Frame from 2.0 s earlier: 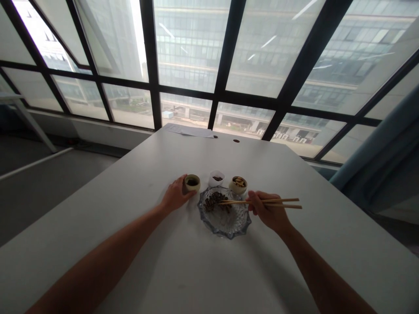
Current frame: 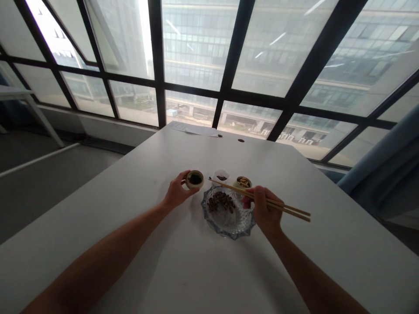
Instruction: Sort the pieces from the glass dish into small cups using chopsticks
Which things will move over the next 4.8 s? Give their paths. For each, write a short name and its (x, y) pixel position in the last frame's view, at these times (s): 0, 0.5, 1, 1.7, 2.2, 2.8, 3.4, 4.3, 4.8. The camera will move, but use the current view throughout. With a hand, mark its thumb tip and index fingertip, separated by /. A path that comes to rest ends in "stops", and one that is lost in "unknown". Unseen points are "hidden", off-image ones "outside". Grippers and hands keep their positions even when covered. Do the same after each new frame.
pair of wooden chopsticks: (259, 198) (248, 193) (267, 210) (256, 211) (269, 203) (249, 203) (233, 198) (252, 217) (266, 204)
right hand: (257, 186)/(245, 192) (243, 183)/(235, 190) (255, 199)/(251, 210) (243, 205)/(243, 213) (272, 192)/(261, 200) (242, 193)/(235, 199) (224, 195)/(221, 198) (239, 209)/(241, 220) (270, 192)/(258, 200)

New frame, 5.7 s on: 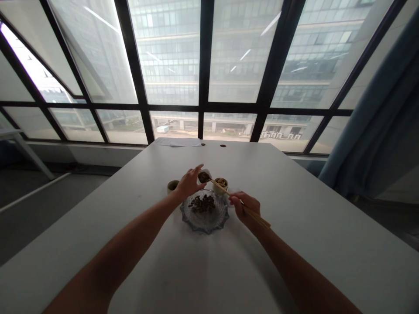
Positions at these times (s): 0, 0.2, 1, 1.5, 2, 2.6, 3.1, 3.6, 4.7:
pair of wooden chopsticks: (238, 202) (235, 196) (234, 199) (234, 200) (232, 203) (239, 195) (245, 195) (246, 203) (227, 198)
left hand: (204, 184)/(204, 165) (206, 186)/(206, 167) (197, 183)/(193, 174) (177, 191)/(171, 181) (178, 192)/(172, 182) (179, 196)/(170, 181) (180, 196)/(170, 182) (180, 196)/(172, 182) (182, 198)/(175, 184)
right hand: (233, 198)/(230, 200) (230, 194)/(226, 193) (223, 194)/(227, 207) (222, 194)/(224, 206) (220, 196)/(222, 207) (236, 185)/(233, 194) (249, 183)/(245, 194) (242, 191)/(237, 196) (219, 189)/(218, 199)

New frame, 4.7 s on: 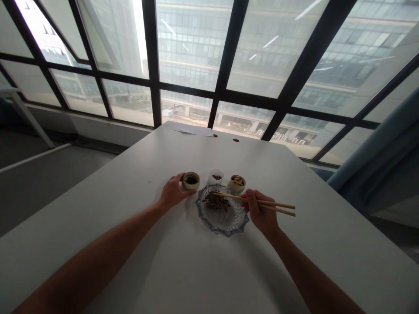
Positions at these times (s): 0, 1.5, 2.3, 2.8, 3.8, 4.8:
pair of wooden chopsticks: (254, 201) (274, 205) (276, 197) (265, 202) (259, 203) (258, 221)
small green ceramic cup with dark pieces: (191, 181) (202, 182) (202, 182) (202, 182) (195, 181) (194, 182)
left hand: (194, 191)/(188, 174) (219, 180)/(217, 162) (221, 180)/(218, 165) (200, 176)/(197, 167) (195, 186)/(188, 173) (194, 189)/(187, 172)
right hand: (247, 191)/(241, 200) (283, 195)/(264, 200) (276, 184)/(259, 196) (254, 192)/(249, 205) (249, 192)/(243, 201) (248, 215)/(244, 213)

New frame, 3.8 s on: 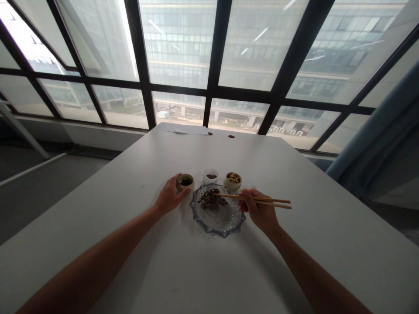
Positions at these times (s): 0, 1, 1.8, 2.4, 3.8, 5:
pair of wooden chopsticks: (254, 200) (253, 219) (212, 190) (245, 199) (244, 200) (214, 190)
right hand: (243, 190)/(238, 199) (242, 214)/(238, 212) (202, 184)/(203, 191) (235, 187)/(232, 201) (238, 188)/(234, 198) (204, 187)/(205, 193)

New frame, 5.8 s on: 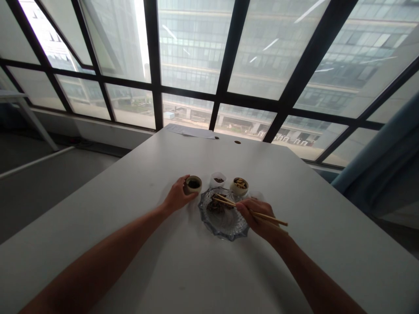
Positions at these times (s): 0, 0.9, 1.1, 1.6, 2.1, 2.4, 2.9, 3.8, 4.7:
pair of wooden chopsticks: (249, 211) (259, 201) (265, 200) (268, 196) (253, 211) (267, 201) (261, 199) (267, 205) (265, 206)
small green ceramic cup with dark pieces: (193, 185) (193, 185) (193, 185) (193, 185) (194, 185) (194, 186) (193, 186) (195, 185) (202, 189)
right hand: (239, 204)/(238, 213) (258, 189)/(249, 198) (266, 187)/(256, 196) (262, 184)/(252, 192) (244, 204)/(246, 215) (263, 189)/(253, 198) (253, 191)/(248, 194) (260, 193)/(253, 204) (268, 194)/(255, 202)

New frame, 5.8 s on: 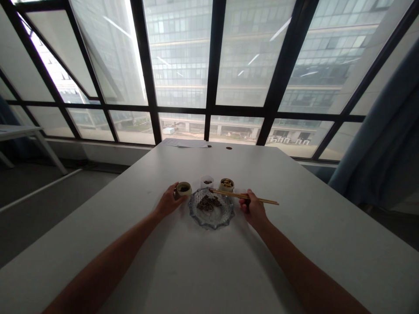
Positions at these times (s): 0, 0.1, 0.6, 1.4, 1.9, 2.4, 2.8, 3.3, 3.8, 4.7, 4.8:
pair of wooden chopsticks: (244, 196) (245, 196) (249, 198) (237, 200) (245, 190) (239, 195) (245, 189) (242, 195) (235, 202) (233, 196) (230, 196)
small green ceramic cup with dark pieces: (184, 189) (184, 189) (183, 184) (183, 184) (183, 184) (183, 184) (183, 184) (178, 186) (176, 186) stops
left hand: (186, 195)/(180, 182) (186, 195)/(180, 182) (197, 187)/(193, 173) (209, 184)/(212, 168) (210, 186)/(211, 169) (210, 185)/(209, 176) (197, 182)/(193, 174) (188, 196)/(183, 182) stops
right hand: (249, 183)/(242, 195) (250, 183)/(243, 195) (250, 188)/(240, 196) (234, 197)/(229, 197) (238, 181)/(233, 190) (228, 189)/(234, 202) (241, 177)/(238, 190) (242, 185)/(235, 194) (232, 194)/(227, 198) (224, 188)/(226, 199) (221, 189)/(224, 201)

